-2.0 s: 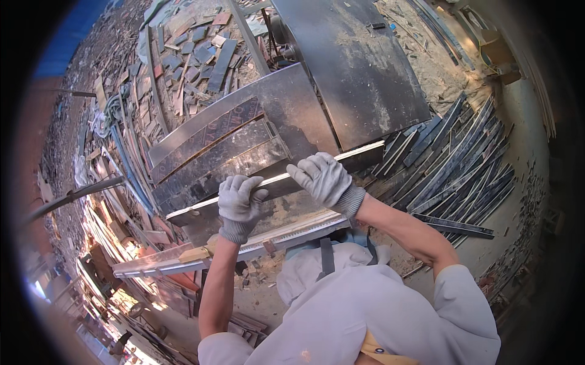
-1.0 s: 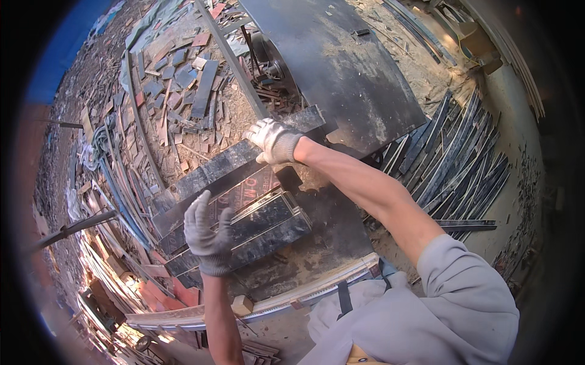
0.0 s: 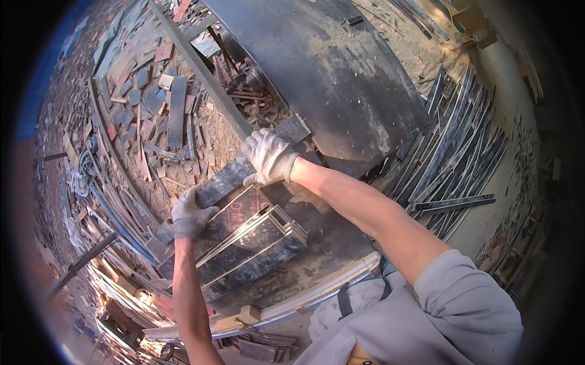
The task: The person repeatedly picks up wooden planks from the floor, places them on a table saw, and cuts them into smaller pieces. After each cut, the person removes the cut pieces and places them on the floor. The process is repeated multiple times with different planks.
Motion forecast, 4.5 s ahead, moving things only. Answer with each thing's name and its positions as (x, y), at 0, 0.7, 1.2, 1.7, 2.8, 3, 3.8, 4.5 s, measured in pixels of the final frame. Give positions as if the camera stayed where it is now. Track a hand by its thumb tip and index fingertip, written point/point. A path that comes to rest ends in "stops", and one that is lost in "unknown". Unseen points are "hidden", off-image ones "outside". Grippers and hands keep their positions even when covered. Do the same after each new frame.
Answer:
short black plank with a hole: (229, 178) (208, 154) (158, 108) (340, 253) (311, 238) (294, 214) (227, 129) (259, 193)
sliding metal saw table with ruler fence: (261, 242) (261, 242) (261, 242) (261, 242) (238, 210) (220, 184) (176, 106) (208, 156)
left hand: (216, 209)/(198, 187) (198, 186)/(183, 166) (232, 190)/(143, 182) (317, 265)/(311, 240) (295, 264)/(277, 239) (277, 247)/(259, 217) (219, 175)/(203, 138) (253, 222)/(242, 193)
right hand: (247, 183)/(251, 144) (229, 158)/(237, 122) (243, 216)/(239, 189) (408, 182)/(412, 170) (373, 194)/(360, 171) (361, 171)/(346, 149) (314, 91)/(305, 65) (406, 172)/(395, 179)

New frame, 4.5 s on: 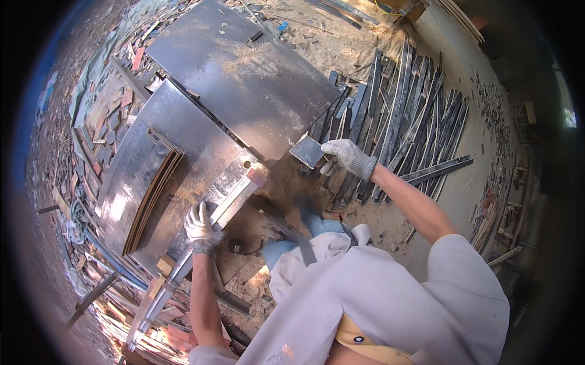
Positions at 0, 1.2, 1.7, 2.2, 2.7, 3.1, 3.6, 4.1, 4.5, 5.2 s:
short black plank with a hole: (212, 198) (174, 236) (198, 216) (201, 288) stops
pair of long black planks: (431, 172) (431, 172) (431, 172) (431, 172) (431, 172) (408, 172) (414, 172) (452, 193) (466, 229) (440, 278)
sliding metal saw table with ruler fence: (169, 178) (248, 239) stops
left hand: (218, 227)/(202, 202) (163, 231)/(162, 227) (180, 204)/(180, 197) (275, 209)/(269, 196) (353, 244)/(352, 233) (366, 251)/(364, 234) (372, 252)/(366, 240) (433, 237)/(423, 212) (442, 260)/(446, 245) (353, 344)/(340, 343)
right hand: (324, 145)/(318, 155) (408, 208)/(403, 211) (397, 267)/(393, 270) (383, 283)/(377, 284) (401, 215)/(397, 223) (392, 176)/(391, 186) (380, 177)/(379, 181) (444, 205)/(434, 206) (454, 244)/(441, 245) (415, 237)/(406, 244)

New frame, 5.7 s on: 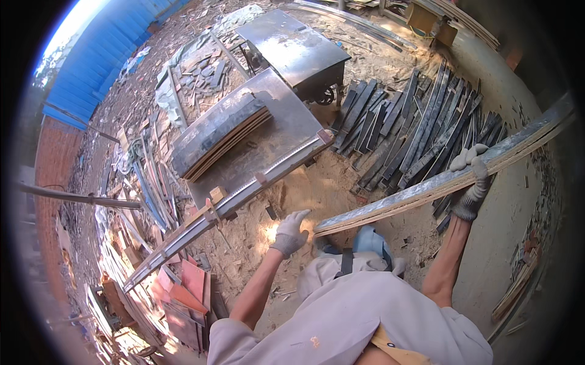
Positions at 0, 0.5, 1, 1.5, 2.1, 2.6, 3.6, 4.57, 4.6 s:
pair of long black planks: (452, 181) (257, 75) (288, 140) (259, 92) (259, 94) (252, 92) (224, 101) (250, 71) (249, 72)
sliding metal saw table with ruler fence: (247, 141) (247, 141) (247, 141) (247, 141) (247, 141) (247, 141) (247, 141) (247, 127) (246, 127)
left hand: (311, 231)/(305, 210) (294, 99)/(288, 89) (256, 173)/(270, 172) (252, 183)/(251, 191) (286, 172)/(280, 154) (271, 182)/(265, 166) (277, 183)/(271, 171) (267, 168)/(258, 149) (267, 167)/(258, 148)
right hand: (470, 161)/(472, 150) (379, 156)/(386, 135) (403, 127)/(394, 99) (343, 130)/(335, 116) (339, 120)/(347, 115) (325, 141)/(331, 139) (311, 166)/(299, 143) (291, 149)/(280, 133) (291, 147)/(280, 132)

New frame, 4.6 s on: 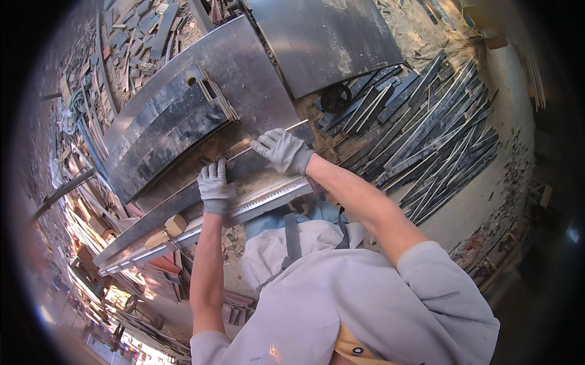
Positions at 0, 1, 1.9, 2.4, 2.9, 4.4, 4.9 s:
pair of long black planks: (203, 187) (171, 131) (152, 97) (150, 91) (144, 97) (153, 226) (381, 120)
sliding metal saw table with ruler fence: (201, 130) (181, 80) (167, 61) (164, 54) (165, 55) (209, 172) (209, 172)
left hand: (235, 183)/(221, 158) (201, 128)/(190, 100) (185, 99)/(174, 72) (181, 92)/(172, 65) (184, 87)/(172, 62) (56, 255)/(77, 207) (372, 156)/(337, 138)
right hand: (268, 164)/(253, 142) (240, 106)/(222, 83) (220, 73)/(204, 52) (214, 69)/(201, 46) (215, 63)/(202, 41) (505, 206)/outside (507, 76)/(491, 67)

